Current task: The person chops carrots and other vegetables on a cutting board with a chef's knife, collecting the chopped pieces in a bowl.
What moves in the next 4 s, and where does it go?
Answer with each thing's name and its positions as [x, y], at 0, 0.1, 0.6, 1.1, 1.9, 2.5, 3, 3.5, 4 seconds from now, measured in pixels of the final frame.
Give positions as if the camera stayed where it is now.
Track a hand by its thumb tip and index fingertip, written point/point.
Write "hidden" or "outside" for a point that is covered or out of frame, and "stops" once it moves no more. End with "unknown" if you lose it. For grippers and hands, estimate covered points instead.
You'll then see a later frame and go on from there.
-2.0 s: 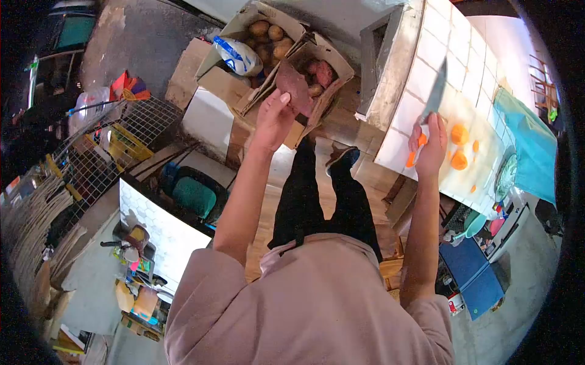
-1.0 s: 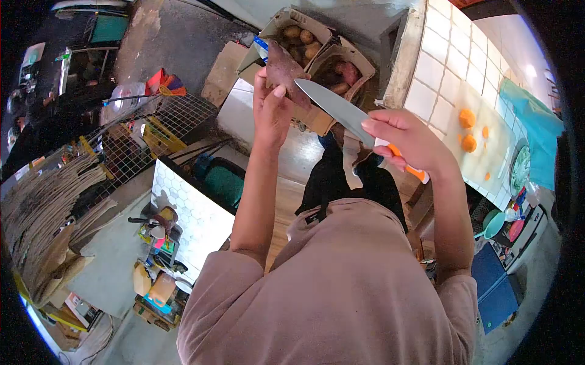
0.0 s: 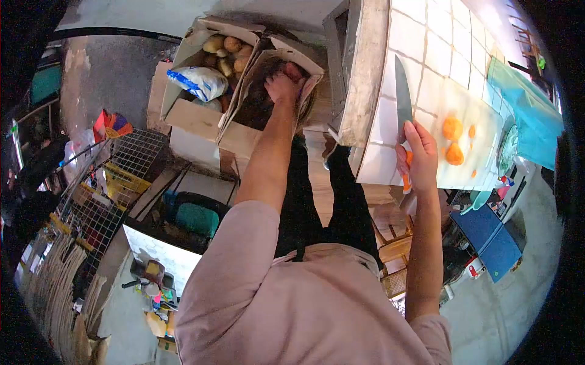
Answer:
chef's knife with orange handle: [405, 123] [406, 123] [339, 207] [330, 248] [445, 229] [481, 196] [468, 203] [462, 194] [464, 190]
reddish sweet potato: [292, 71] [290, 71] [232, 142] [208, 188] hidden hidden hidden hidden hidden
left hand: [303, 81]/[278, 74] [300, 82]/[281, 76] [242, 160]/[225, 110] [228, 196]/[194, 148] [307, 124]/[286, 97] [393, 214]/[389, 207] [476, 185]/[484, 178] [496, 153]/[493, 148] [487, 148]/[486, 142]
right hand: [405, 123]/[397, 131] [409, 125]/[399, 131] [363, 226]/[376, 222] [343, 236]/[345, 261] [445, 233]/[436, 234] [480, 204]/[478, 197] [469, 205]/[465, 206] [465, 195]/[456, 200] [466, 192]/[456, 199]

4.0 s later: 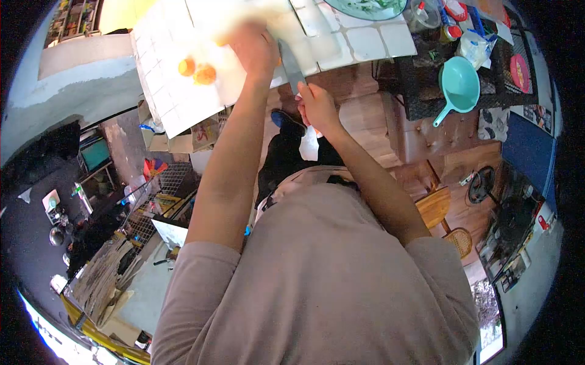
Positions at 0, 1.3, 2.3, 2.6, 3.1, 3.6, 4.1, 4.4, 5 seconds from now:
chef's knife with orange handle: [297, 82] [292, 84] [288, 82] [288, 85] [286, 82] [286, 88] [284, 83] stops
right hand: [299, 83]/[299, 99] [293, 82]/[289, 98] [288, 82]/[285, 96] [287, 84]/[285, 98] [286, 83]/[283, 98] [285, 88]/[282, 100] [285, 83]/[281, 95] [283, 83]/[279, 97] [279, 83]/[275, 97]

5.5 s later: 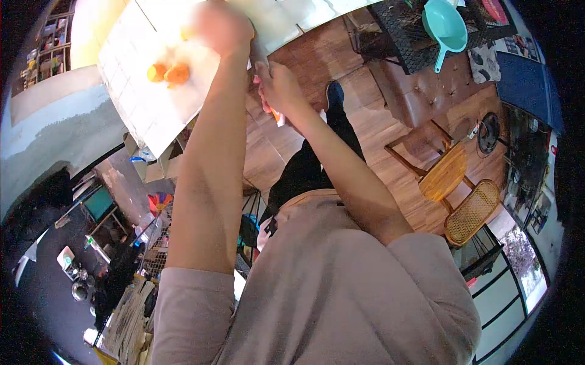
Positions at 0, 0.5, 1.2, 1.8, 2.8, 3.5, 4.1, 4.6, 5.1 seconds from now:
chef's knife with orange handle: [261, 64] [252, 72] [280, 30] [329, 3] [263, 34] [277, 26] [271, 24] [289, 50] [291, 57]
small carrot piece: hidden [246, 34] [246, 34] [246, 34] hidden [185, 54] [195, 51] [237, 43] [228, 43]
tiny carrot sliver: hidden hidden [234, 26] [227, 18] stops
left hand: [227, 10]/[221, 3] [204, 6]/[209, 4] [213, 31]/[224, 21] [225, 17]/[217, 11] [214, 61]/[214, 59] [184, 63]/[175, 61] [195, 59]/[192, 57] [233, 45]/[231, 45] [221, 52]/[218, 47]
right hand: [257, 64]/[257, 83] [247, 70]/[258, 87] [279, 22]/[287, 44] outside/[337, 17] [264, 38]/[275, 38] [277, 33]/[286, 43] [268, 35]/[271, 43] [287, 58]/[289, 65] [293, 55]/[296, 67]

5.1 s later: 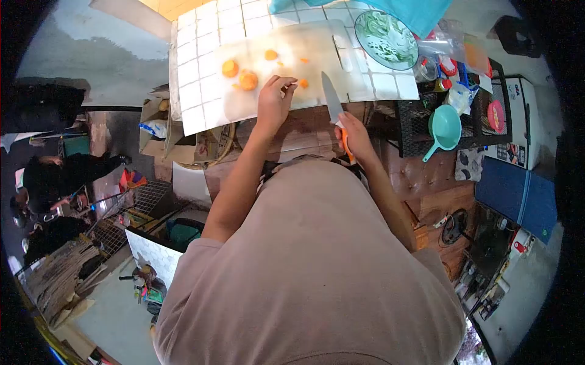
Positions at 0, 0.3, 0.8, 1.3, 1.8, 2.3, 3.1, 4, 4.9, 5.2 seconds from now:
chef's knife with orange handle: [336, 115] [327, 114] [321, 107] [320, 104] [321, 105] [320, 104] [318, 103] [316, 105] stops
right hand: [339, 115]/[335, 123] [330, 114]/[327, 123] [323, 108]/[322, 120] [324, 106]/[321, 117] [322, 106]/[321, 118] [323, 106]/[321, 117] [320, 105]/[318, 119] [316, 105]/[315, 118] stops

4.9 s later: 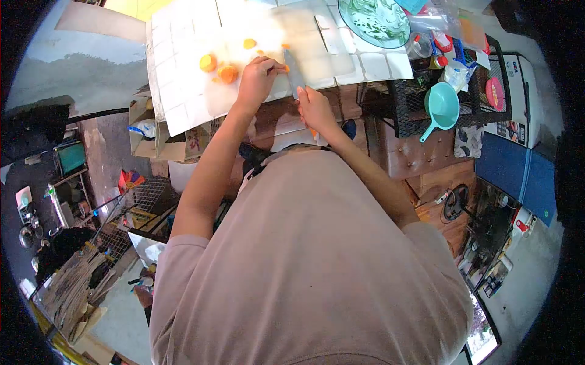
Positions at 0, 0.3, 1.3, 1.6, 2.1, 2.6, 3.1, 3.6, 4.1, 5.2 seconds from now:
chef's knife with orange handle: [299, 89] [298, 89] [296, 86] [296, 91] [294, 90] [292, 89] [287, 82] [294, 88] [331, 89] [342, 100]
small carrot piece: [286, 68] [286, 69] [277, 71] [279, 71] [279, 71] [277, 71] [271, 70] [269, 69] [274, 70] [300, 36]
left hand: [279, 71]/[282, 66] [280, 71]/[282, 68] [277, 73]/[276, 69] [277, 74]/[276, 69] [278, 73]/[276, 69] [275, 72]/[276, 69] [272, 74]/[271, 71] [271, 72]/[269, 67] [274, 71]/[273, 65] [297, 36]/[298, 30]
right hand: [298, 89]/[300, 101] [298, 90]/[301, 101] [300, 92]/[306, 95] [296, 91]/[298, 105] [294, 89]/[296, 104] [291, 88]/[294, 103] [290, 88]/[297, 93] [297, 92]/[307, 98] [334, 92]/[336, 102] [339, 104]/[340, 111]

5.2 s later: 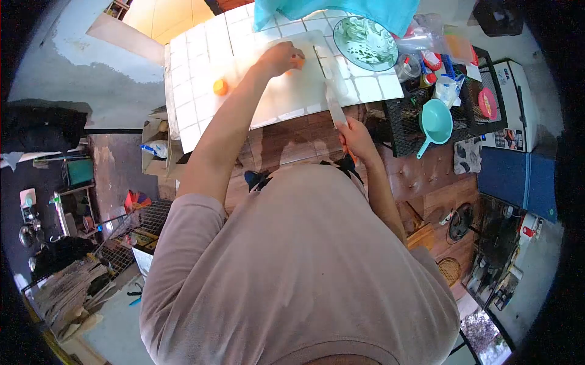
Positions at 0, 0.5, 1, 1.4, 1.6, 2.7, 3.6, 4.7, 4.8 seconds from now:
chef's knife with orange handle: [339, 120] [339, 120] [335, 119] [334, 119] [338, 119] [312, 77] [314, 75] [319, 115] [320, 114]
round carrot slice: hidden hidden hidden hidden hidden [256, 70] [288, 85] [295, 99] [295, 99]
left hand: [298, 65]/[299, 59] [298, 63]/[300, 59] [289, 57]/[290, 56] [293, 64]/[291, 56] [291, 64]/[290, 57] [255, 77]/[253, 69] [284, 89]/[287, 83] [283, 69]/[285, 67] [286, 64]/[285, 65]
right hand: [336, 123]/[337, 131] [336, 122]/[336, 129] [333, 121]/[334, 127] [330, 121]/[330, 126] [334, 122]/[333, 127] [314, 81]/[319, 81] [302, 91]/[306, 83] [321, 114]/[319, 126] [321, 113]/[318, 124]

